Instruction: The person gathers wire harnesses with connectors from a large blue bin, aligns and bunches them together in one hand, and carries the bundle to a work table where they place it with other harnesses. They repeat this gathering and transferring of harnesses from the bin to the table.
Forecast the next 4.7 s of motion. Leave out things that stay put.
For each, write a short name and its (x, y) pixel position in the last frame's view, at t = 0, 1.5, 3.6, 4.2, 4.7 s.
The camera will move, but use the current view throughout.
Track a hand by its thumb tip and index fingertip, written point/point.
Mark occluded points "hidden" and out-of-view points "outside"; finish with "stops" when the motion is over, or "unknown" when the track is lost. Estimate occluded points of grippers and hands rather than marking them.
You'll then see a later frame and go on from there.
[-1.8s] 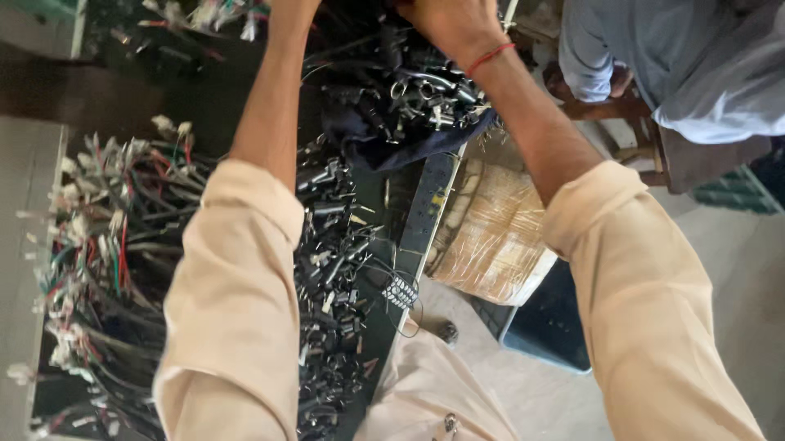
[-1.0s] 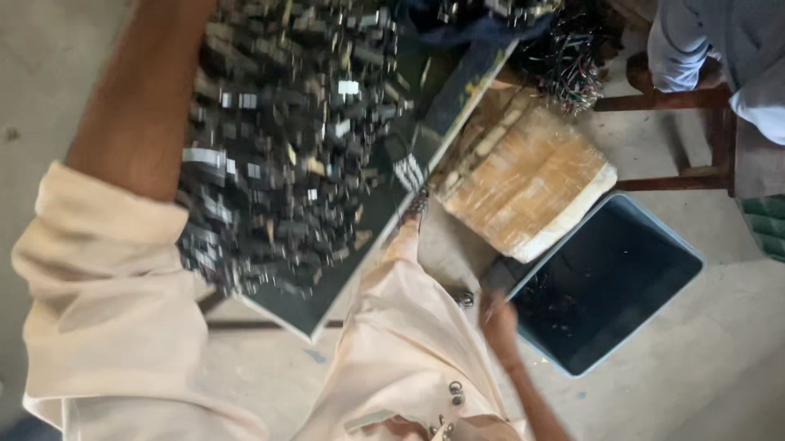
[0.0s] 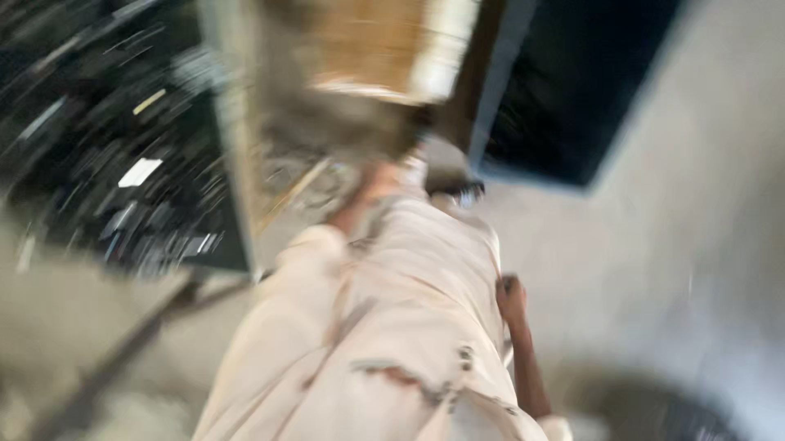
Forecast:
left hand: (404, 181)/(396, 176) (512, 131)/(505, 129) (474, 175)/(473, 186) stops
right hand: (496, 270)/(501, 269) (542, 153)/(543, 150) (487, 154)/(490, 137) (500, 161)/(499, 162) unknown

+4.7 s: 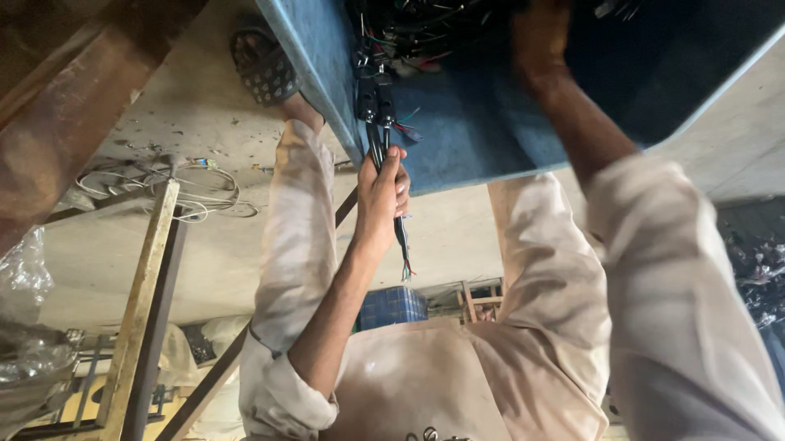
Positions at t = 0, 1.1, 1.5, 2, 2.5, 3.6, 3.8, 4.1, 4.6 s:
bundle of black wire harnesses: (381, 153) (397, 155) (406, 140) (393, 137) (395, 126) (391, 125) (391, 115) (392, 112) (418, 105)
left hand: (394, 150)/(402, 160) (408, 148)/(407, 135) (411, 129)/(424, 133) (399, 130)/(403, 136) (406, 125)/(406, 127) (401, 120)/(403, 143) (401, 116)/(403, 137) (404, 115)/(403, 137) (427, 120)/(433, 131)

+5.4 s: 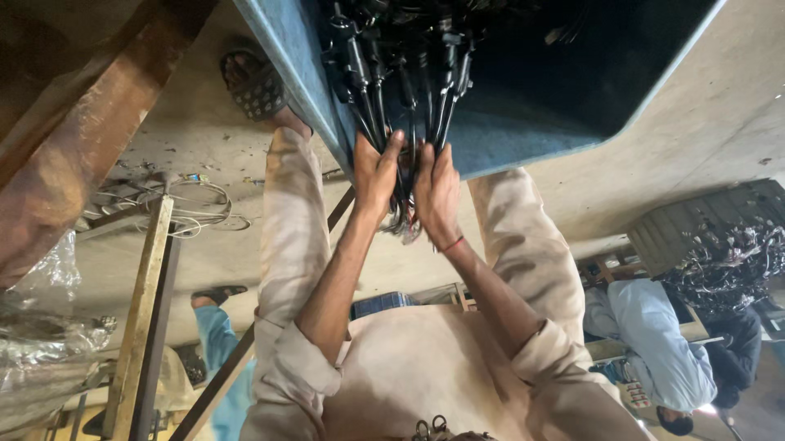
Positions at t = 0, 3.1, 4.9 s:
bundle of black wire harnesses: (400, 123) (371, 152) (394, 155)
left hand: (400, 133)/(390, 126) (395, 162)/(389, 164) (418, 159)/(414, 167)
right hand: (425, 148)/(426, 153) outside outside

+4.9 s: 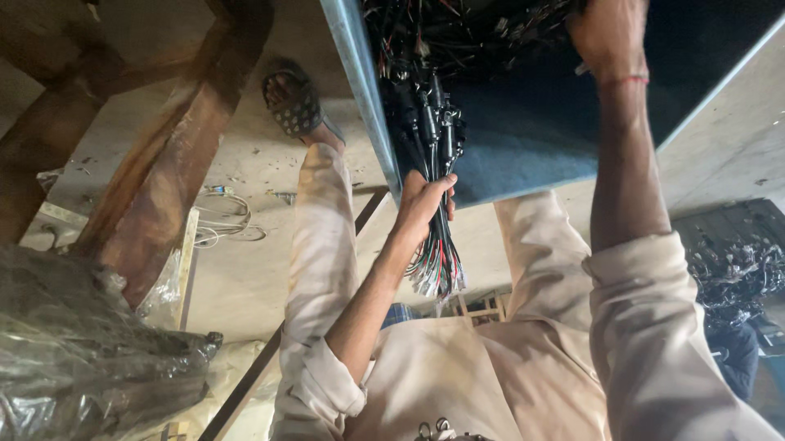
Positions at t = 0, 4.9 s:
bundle of black wire harnesses: (430, 172) (416, 154)
left hand: (454, 175)/(450, 184) (437, 157)/(435, 157)
right hand: (598, 5)/(587, 9) (528, 84)/(536, 86)

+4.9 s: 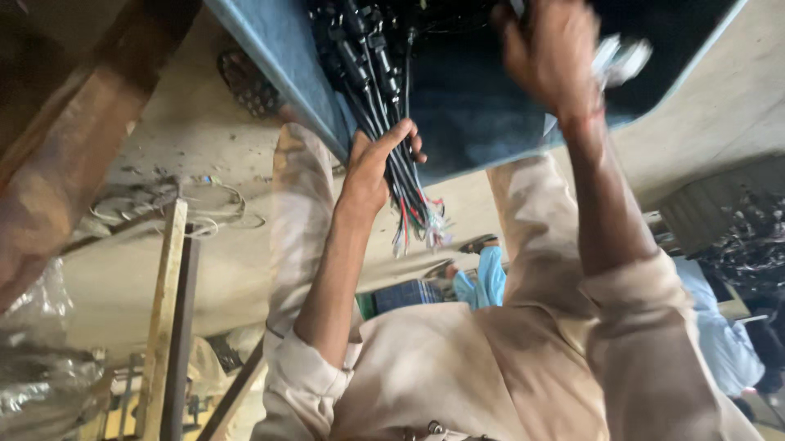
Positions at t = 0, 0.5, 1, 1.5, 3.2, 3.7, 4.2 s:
bundle of black wire harnesses: (384, 123) (406, 119) (393, 126) (384, 132) (396, 134) (409, 139) (416, 149)
left hand: (406, 124)/(406, 124) (399, 129)/(418, 128) (413, 137)/(400, 131) (410, 152)/(397, 145) (418, 143)/(421, 151) (438, 167)/(437, 168) (438, 163)/(438, 165)
right hand: (508, 27)/(519, 29) (425, 151)/(435, 106) (491, 88)/(470, 40) outside unknown

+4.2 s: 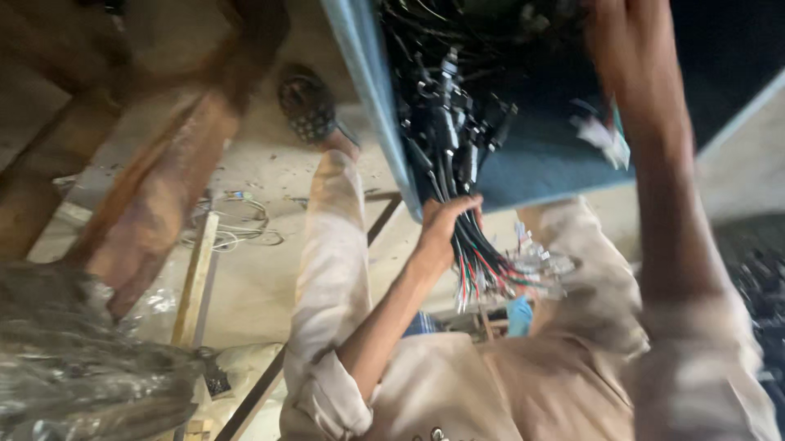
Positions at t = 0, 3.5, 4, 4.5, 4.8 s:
bundle of black wire harnesses: (456, 184) (435, 216) stops
left hand: (477, 198)/(476, 201) (450, 246)/(448, 240) (449, 246)/(446, 236) (448, 240)/(442, 233) (448, 237)/(444, 231)

